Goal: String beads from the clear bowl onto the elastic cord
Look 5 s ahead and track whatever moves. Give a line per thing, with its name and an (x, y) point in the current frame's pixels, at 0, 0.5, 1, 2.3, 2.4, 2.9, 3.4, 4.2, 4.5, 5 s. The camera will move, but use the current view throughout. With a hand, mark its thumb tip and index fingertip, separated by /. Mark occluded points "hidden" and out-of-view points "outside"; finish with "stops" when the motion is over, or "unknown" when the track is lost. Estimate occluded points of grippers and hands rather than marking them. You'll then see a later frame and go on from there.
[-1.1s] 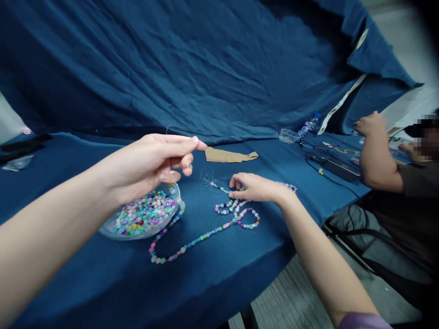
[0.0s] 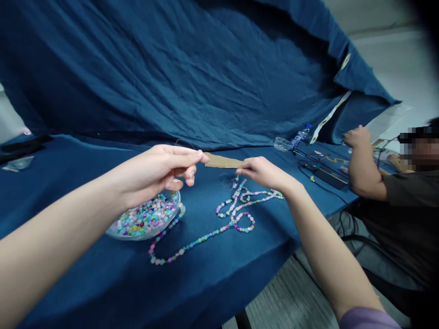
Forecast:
multicolored bead strand on clear elastic cord: (232, 222) (233, 221) (234, 222) (235, 221) (235, 220) (237, 219) (238, 219) (232, 225) (235, 222) (220, 234)
left hand: (205, 160)/(208, 164) (213, 168)/(209, 177) (213, 172)/(210, 178) (218, 174)/(213, 182) (218, 174)/(214, 183) (225, 176)/(222, 181) (228, 180)/(226, 189) (225, 171)/(226, 178) (221, 169)/(225, 175) (231, 168)/(234, 175)
right hand: (238, 173)/(240, 179) (220, 159)/(214, 163) (226, 185)/(225, 185) (228, 167)/(229, 175) (230, 159)/(231, 168) (234, 145)/(232, 156) (253, 129)/(244, 143) (218, 206)/(221, 201) (237, 221)/(239, 221) (208, 211)/(217, 188)

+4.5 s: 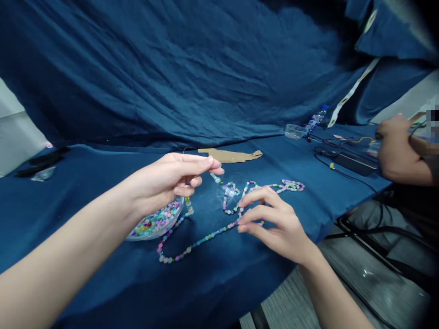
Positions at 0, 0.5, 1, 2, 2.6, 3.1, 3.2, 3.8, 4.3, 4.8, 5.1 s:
multicolored bead strand on clear elastic cord: (235, 223) (216, 237) (242, 221) (240, 226) (243, 224) (245, 223) (246, 222) (245, 221) (240, 220) (232, 212) (229, 201)
left hand: (217, 166)/(222, 172) (226, 164)/(230, 171) (203, 152)/(209, 153) (208, 159)/(213, 162) (205, 157)/(210, 160) (224, 173)/(223, 178) (225, 177)/(224, 181) (229, 184)/(229, 186) (181, 173)/(178, 177) (184, 159)/(198, 150) (213, 158)/(217, 168)
right hand: (240, 220)/(240, 220) (205, 212)/(216, 186) (276, 187)/(270, 192) (232, 194)/(229, 186) (251, 230)/(246, 201) (252, 228)/(242, 215) (249, 202)/(239, 196) (230, 164)/(220, 170) (224, 142)/(220, 149) (212, 134)/(206, 141) (210, 132)/(204, 139)

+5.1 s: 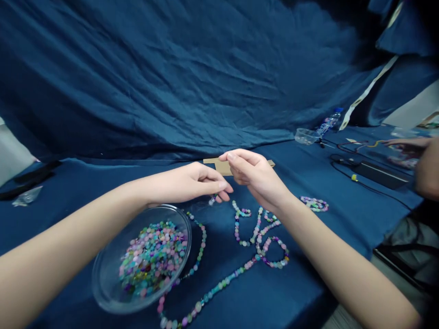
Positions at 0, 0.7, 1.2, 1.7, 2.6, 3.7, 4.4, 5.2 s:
multicolored bead strand on clear elastic cord: (259, 256) (249, 231) (245, 229) (246, 234) stops
left hand: (232, 188)/(233, 196) (205, 155)/(212, 161) (210, 164)/(213, 170) (202, 158)/(206, 165) (201, 156)/(207, 162) (208, 170)/(212, 170) (210, 177)/(208, 164) (210, 170)/(210, 167)
right hand: (227, 155)/(219, 161) (212, 187)/(218, 179) (214, 187)/(212, 179) (210, 190)/(211, 189) (207, 186)/(207, 181) (214, 180)/(216, 184) (221, 189)/(219, 171) (217, 176)/(218, 178)

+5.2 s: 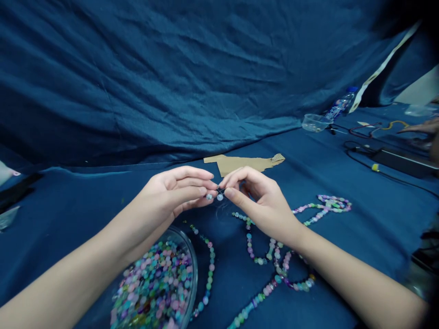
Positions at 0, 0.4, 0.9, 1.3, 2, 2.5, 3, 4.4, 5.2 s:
left hand: (215, 183)/(214, 176) (215, 190)/(213, 175) (210, 188)/(210, 176) (206, 182)/(203, 170) (211, 185)/(207, 172) (212, 188)/(210, 180) (215, 198)/(213, 190) (185, 201)/(198, 186) (208, 226)/(223, 208)
right hand: (224, 190)/(226, 191) (229, 191)/(223, 189) (218, 207)/(221, 209) (221, 221)/(223, 224) (216, 213)/(219, 198) (223, 190)/(228, 192) (236, 179)/(237, 177) (230, 195)/(225, 190) (247, 177)/(243, 193)

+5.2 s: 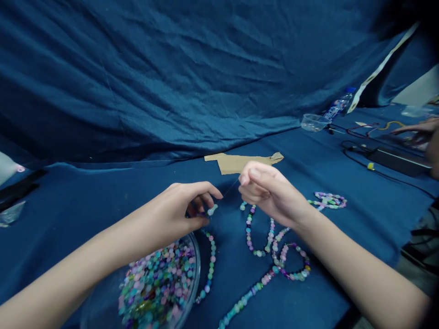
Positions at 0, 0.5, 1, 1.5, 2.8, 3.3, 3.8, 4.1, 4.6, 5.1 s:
left hand: (210, 218)/(224, 202) (207, 210)/(202, 203) (198, 187)/(187, 199) (212, 194)/(207, 215) (224, 192)/(218, 205) (222, 187)/(214, 202) (218, 189)/(215, 201) (218, 192)/(209, 207) (219, 192)/(217, 205) (220, 194)/(220, 198)
right hand: (247, 172)/(243, 187) (258, 155)/(258, 170) (245, 171)/(256, 183) (216, 205)/(219, 183) (222, 202)/(220, 207) (219, 203)/(225, 196) (215, 205)/(219, 199) (215, 201)/(215, 197) (223, 193)/(225, 195) (230, 185)/(232, 191)

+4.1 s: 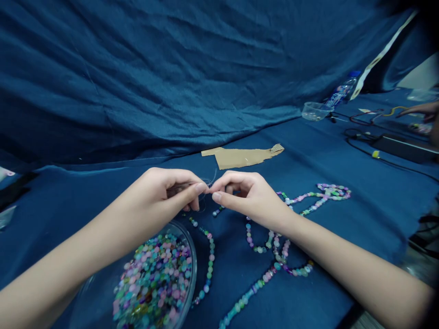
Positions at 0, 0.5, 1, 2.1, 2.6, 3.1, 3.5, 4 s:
left hand: (212, 189)/(204, 205) (213, 189)/(212, 203) (214, 191)/(215, 196) (208, 189)/(208, 198) (208, 187)/(204, 194) (209, 188)/(201, 199) (209, 185)/(203, 196) (210, 179)/(200, 165)
right hand: (210, 199)/(210, 194) (217, 190)/(220, 192) (225, 181)/(227, 187) (214, 189)/(214, 181) (207, 199)/(216, 200) (210, 193)/(214, 197) (210, 192)/(218, 197) (212, 187)/(219, 196)

